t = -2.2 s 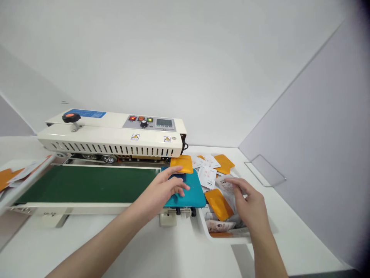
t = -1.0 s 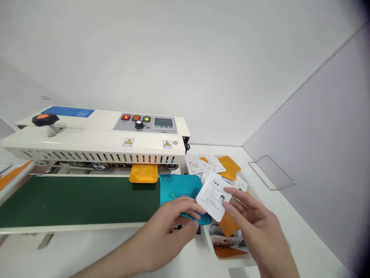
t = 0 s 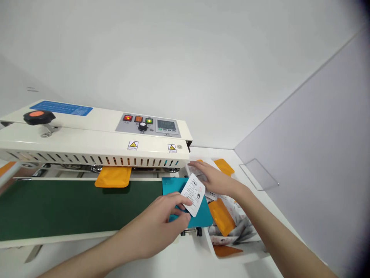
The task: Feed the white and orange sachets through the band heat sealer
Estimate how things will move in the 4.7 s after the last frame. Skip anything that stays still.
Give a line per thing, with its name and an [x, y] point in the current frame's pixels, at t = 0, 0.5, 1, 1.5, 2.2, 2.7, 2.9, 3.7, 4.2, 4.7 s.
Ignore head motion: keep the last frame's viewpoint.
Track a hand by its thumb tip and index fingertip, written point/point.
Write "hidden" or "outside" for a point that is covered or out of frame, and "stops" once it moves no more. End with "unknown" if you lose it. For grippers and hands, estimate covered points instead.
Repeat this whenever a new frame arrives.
white sachet with black print: [193, 195] [193, 191] [193, 192] [194, 193] [187, 180] [172, 177] [165, 176] outside stops
white sachet with black print: hidden [219, 169] [237, 193] [236, 204] [234, 200] [234, 200] [240, 199] [223, 203] [204, 195] [196, 194]
large white and orange sachet: hidden [208, 172] [229, 211] [227, 228] [224, 233] [224, 233] [224, 233] [224, 233] [223, 233] [225, 203]
left hand: [188, 211]/[192, 203] [186, 205]/[187, 198] [187, 207]/[187, 198] [191, 207]/[190, 199] [186, 198]/[182, 186] [173, 197]/[175, 182] [165, 199]/[168, 182] [204, 223]/[210, 210] [199, 208]/[202, 203] [195, 210]/[196, 203]
right hand: [198, 178]/[188, 165] [220, 182]/[205, 178] [233, 194]/[231, 188] [232, 202]/[235, 196] [237, 203]/[231, 194] [236, 203]/[231, 197] [238, 204]/[236, 190] [235, 207]/[226, 192] [225, 240]/[213, 207] [225, 201]/[226, 202]

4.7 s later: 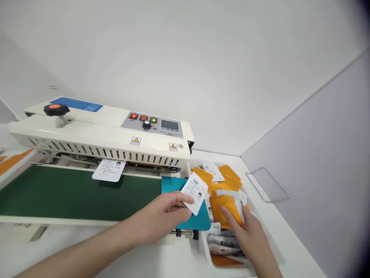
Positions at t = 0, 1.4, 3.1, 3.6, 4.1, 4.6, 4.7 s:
white sachet with black print: [194, 193] [190, 192] [163, 176] [114, 172] stops
white sachet with black print: [233, 199] [248, 205] [258, 210] [231, 203] [203, 206] [197, 197] [196, 196]
left hand: [191, 209]/[194, 203] [190, 210]/[193, 202] [171, 198]/[168, 180] [176, 197]/[176, 179] [197, 213]/[208, 216] [194, 214]/[200, 206] [193, 214]/[199, 205]
right hand: [225, 206]/[226, 208] [237, 206]/[243, 195] [264, 214]/[271, 204] [237, 207]/[244, 192] [211, 210]/[216, 191] [217, 182]/[217, 174] [212, 179]/[212, 166]

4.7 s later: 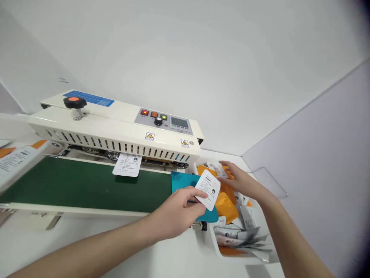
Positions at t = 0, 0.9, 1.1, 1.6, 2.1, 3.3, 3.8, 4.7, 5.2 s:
white sachet with black print: [207, 190] [206, 186] [207, 185] [207, 184] [204, 182] [196, 175] [180, 172] [157, 168] [157, 168]
white sachet with red print: [215, 168] [231, 164] [234, 164] [240, 161] [219, 177] [221, 175] [222, 171] [215, 189] [215, 184]
left hand: [205, 206]/[209, 198] [207, 199]/[207, 194] [208, 199]/[207, 192] [209, 199]/[206, 191] [210, 200]/[204, 189] [199, 188]/[194, 179] [184, 188]/[178, 174] [209, 194]/[207, 192] [211, 201]/[211, 190]
right hand: [217, 176]/[217, 163] [231, 162]/[229, 153] [233, 161]/[229, 154] [238, 158]/[239, 151] [218, 172]/[213, 164] [222, 168]/[217, 163] [226, 163]/[222, 159] [221, 182]/[212, 175] [222, 172]/[212, 168]

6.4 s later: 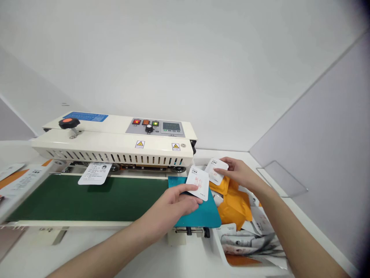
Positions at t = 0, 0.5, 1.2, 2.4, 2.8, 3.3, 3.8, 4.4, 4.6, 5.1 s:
white sachet with red print: [197, 183] [196, 179] [180, 177] [83, 170] stops
white sachet with red print: [216, 171] [215, 181] [215, 174] [204, 191] [200, 186] [198, 185] stops
white sachet with black print: hidden hidden hidden hidden hidden [213, 165] [224, 165] [222, 188] [220, 192] [216, 190]
left hand: [198, 199]/[198, 188] [197, 196]/[194, 184] [180, 192]/[177, 178] [204, 208]/[207, 205] [199, 201]/[204, 198] [200, 199]/[202, 196] [200, 198]/[202, 197] [200, 200]/[201, 196] stops
right hand: [215, 169]/[215, 166] [215, 179]/[211, 177] [217, 171]/[211, 167] [214, 171]/[205, 165] [207, 181]/[202, 164] [214, 168]/[210, 160] [227, 156]/[225, 149] [211, 174]/[210, 176] [210, 178]/[209, 178] [215, 187]/[204, 178]

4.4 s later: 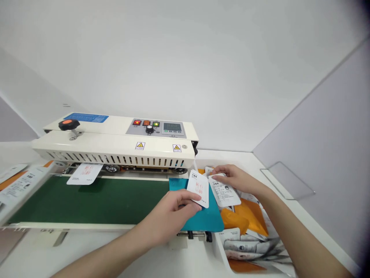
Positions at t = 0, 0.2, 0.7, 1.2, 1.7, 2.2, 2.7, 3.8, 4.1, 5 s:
white sachet with red print: [198, 188] [197, 189] [197, 189] [196, 189] [183, 177] [167, 177] [27, 183] stops
white sachet with black print: [224, 191] [221, 194] [217, 193] [219, 194] [218, 193] [219, 182] [222, 193] [194, 188] [191, 186] [191, 184]
left hand: [201, 204]/[203, 200] [201, 204]/[203, 200] [201, 205]/[202, 200] [200, 203]/[200, 199] [183, 186]/[185, 182] [180, 197]/[186, 189] [215, 213]/[222, 203] [199, 193]/[203, 192] stops
right hand: [213, 176]/[212, 178] [212, 180]/[211, 180] [217, 189]/[206, 180] [215, 185]/[212, 186] [214, 181]/[210, 182] [220, 169]/[217, 173] [224, 176]/[217, 177] [213, 183]/[208, 167] [212, 179]/[208, 168] [213, 177]/[209, 170]

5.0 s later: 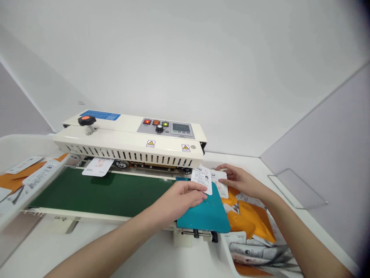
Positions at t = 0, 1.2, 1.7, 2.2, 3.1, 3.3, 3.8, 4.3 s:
white sachet with black print: [202, 180] [198, 175] [185, 174] [143, 171] stops
white sachet with red print: [219, 183] [221, 183] [227, 171] [217, 188] [208, 184] [207, 184] [204, 183] [203, 183]
small orange sachet: hidden hidden hidden hidden [228, 186] [230, 187] [223, 176] [223, 172]
left hand: [206, 193]/[210, 190] [196, 189]/[196, 181] [193, 193]/[196, 184] [217, 205]/[220, 203] [205, 193]/[209, 195] [204, 192]/[208, 195] [207, 198]/[208, 196] [206, 197]/[206, 193]
right hand: [220, 179]/[216, 172] [223, 178]/[214, 172] [233, 163]/[226, 161] [227, 181]/[216, 177] [224, 183]/[220, 179] [226, 182]/[224, 183] [232, 168]/[230, 170] [234, 166]/[232, 169]

